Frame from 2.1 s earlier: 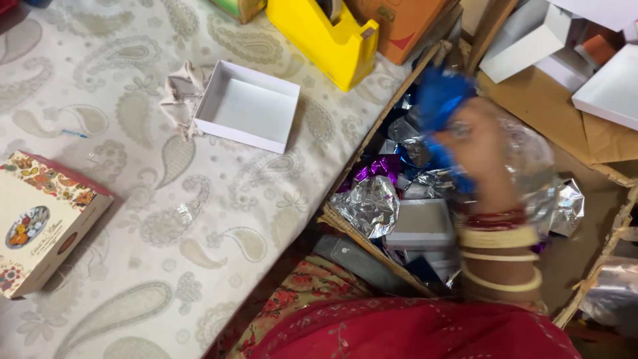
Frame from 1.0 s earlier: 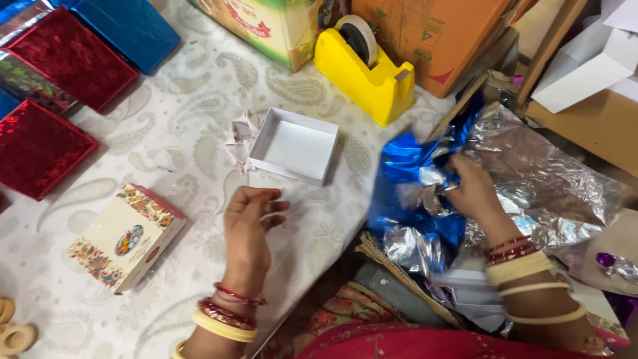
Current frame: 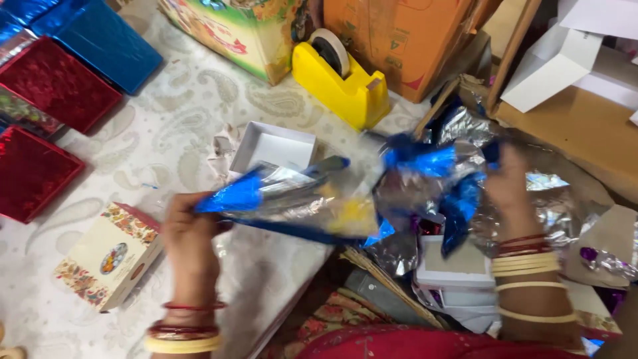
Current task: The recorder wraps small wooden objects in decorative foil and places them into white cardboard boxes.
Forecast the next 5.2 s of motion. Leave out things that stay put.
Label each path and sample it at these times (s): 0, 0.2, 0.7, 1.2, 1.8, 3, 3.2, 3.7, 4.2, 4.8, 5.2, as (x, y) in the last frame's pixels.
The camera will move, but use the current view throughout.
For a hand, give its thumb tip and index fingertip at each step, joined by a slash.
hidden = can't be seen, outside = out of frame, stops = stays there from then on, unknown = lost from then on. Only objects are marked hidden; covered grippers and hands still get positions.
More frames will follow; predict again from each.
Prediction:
blue and silver foil sheet: (289, 204) (285, 202) (218, 217) (189, 240) (117, 279) (111, 250) (67, 252) (116, 257) (78, 256) (104, 264) (126, 265)
crumpled blue and silver foil: (439, 179) (447, 154) (460, 140) (461, 125) hidden hidden hidden hidden hidden hidden hidden
floral printed box with white base: (110, 256) (110, 256) (110, 256) (110, 256) (110, 256) (169, 161) (151, 119) (132, 181) (148, 223) (142, 246) (145, 243)
left hand: (216, 211)/(216, 199) (178, 208)/(175, 201) (111, 238)/(111, 228) (94, 267)/(81, 257) (74, 290)/(28, 280) (114, 296)/(73, 262) (129, 302)/(99, 265) (193, 309)/(181, 274) (166, 307)/(161, 307) (173, 351)/(175, 329) (187, 356)/(180, 303)
right hand: (472, 166)/(477, 145) (487, 159)/(500, 147) (500, 154)/(512, 145) (434, 184)/(420, 169) (235, 194)/(211, 173) (178, 143)/(173, 140) (179, 106)/(174, 105) (153, 154)/(145, 155) (151, 187)/(151, 180) (165, 245)/(124, 208) (150, 237)/(130, 203)

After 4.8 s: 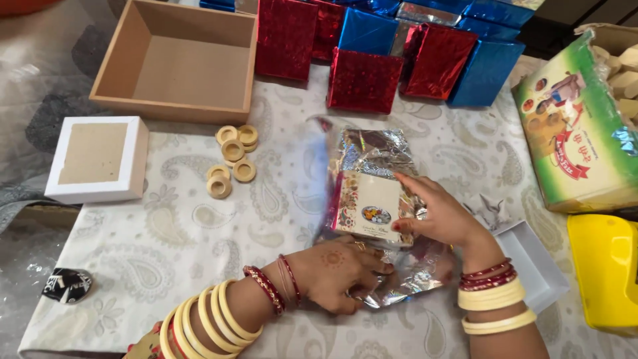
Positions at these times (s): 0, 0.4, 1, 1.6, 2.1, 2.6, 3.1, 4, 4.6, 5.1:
blue and silver foil sheet: (374, 204) (382, 220) (366, 217) (359, 174) (376, 180) (374, 193) stops
floral printed box with white base: (373, 206) (383, 210) (371, 188) stops
left hand: (355, 311)/(363, 295) (361, 327)/(380, 283) (366, 316)/(378, 273) (373, 255)/(376, 248) (365, 257)/(378, 201) (333, 203)/(326, 182) (334, 194)/(321, 173) (368, 235)/(375, 206) (366, 237)/(374, 207) (346, 202)/(345, 177)
right hand: (395, 228)/(396, 176) (403, 218)/(401, 177) (399, 205)/(401, 190) (416, 258)/(411, 216) (408, 210)/(406, 201) (400, 212)/(414, 210) (401, 214)/(421, 213) (399, 214)/(406, 201) (392, 207)/(384, 190) (401, 192)/(403, 171)

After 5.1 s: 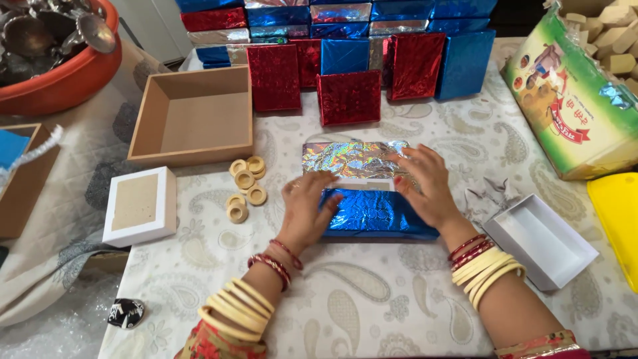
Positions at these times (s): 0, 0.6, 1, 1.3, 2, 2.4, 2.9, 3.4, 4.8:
blue and silver foil sheet: (367, 194) (365, 192) (370, 197) (373, 203) (359, 221) (354, 220) (367, 209) (369, 209) (366, 201)
left hand: (341, 202)/(337, 180) (320, 182)/(311, 178) (339, 183)/(309, 155) (341, 189)/(338, 179) (330, 205)/(341, 200) (317, 214)/(325, 212) (362, 257)/(359, 208) (359, 250)/(360, 217) (348, 238)/(348, 204)
right hand: (394, 184)/(393, 165) (406, 173)/(409, 168) (404, 173)/(409, 148) (417, 170)/(417, 153) (381, 199)/(373, 199) (381, 206)/(373, 208) (383, 212)/(377, 210) (388, 220)/(377, 217) (380, 236)/(365, 218)

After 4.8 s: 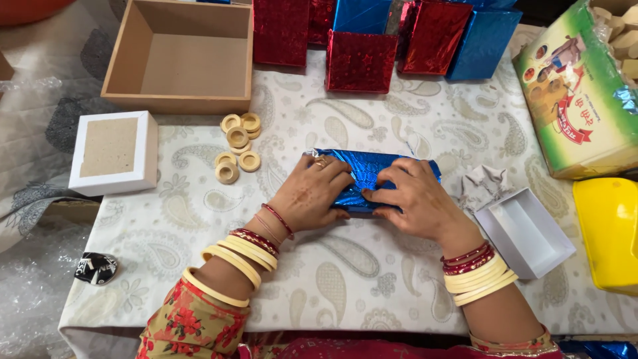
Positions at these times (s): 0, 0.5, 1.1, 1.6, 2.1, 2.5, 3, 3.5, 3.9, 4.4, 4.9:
left hand: (346, 216)/(351, 181) (344, 214)/(339, 161) (357, 213)/(347, 184) (366, 222)/(372, 198) (358, 217)/(371, 196) (356, 217)/(368, 195) (351, 214)/(367, 190) (354, 205)/(363, 181) (351, 214)/(348, 179) (350, 212)/(346, 182) (355, 212)/(351, 184)
right hand: (378, 218)/(368, 197) (403, 202)/(404, 183) (480, 164)/(486, 166) outside outside outside outside outside (526, 211)/(537, 198) (370, 174)/(374, 145) (384, 173)/(395, 145)

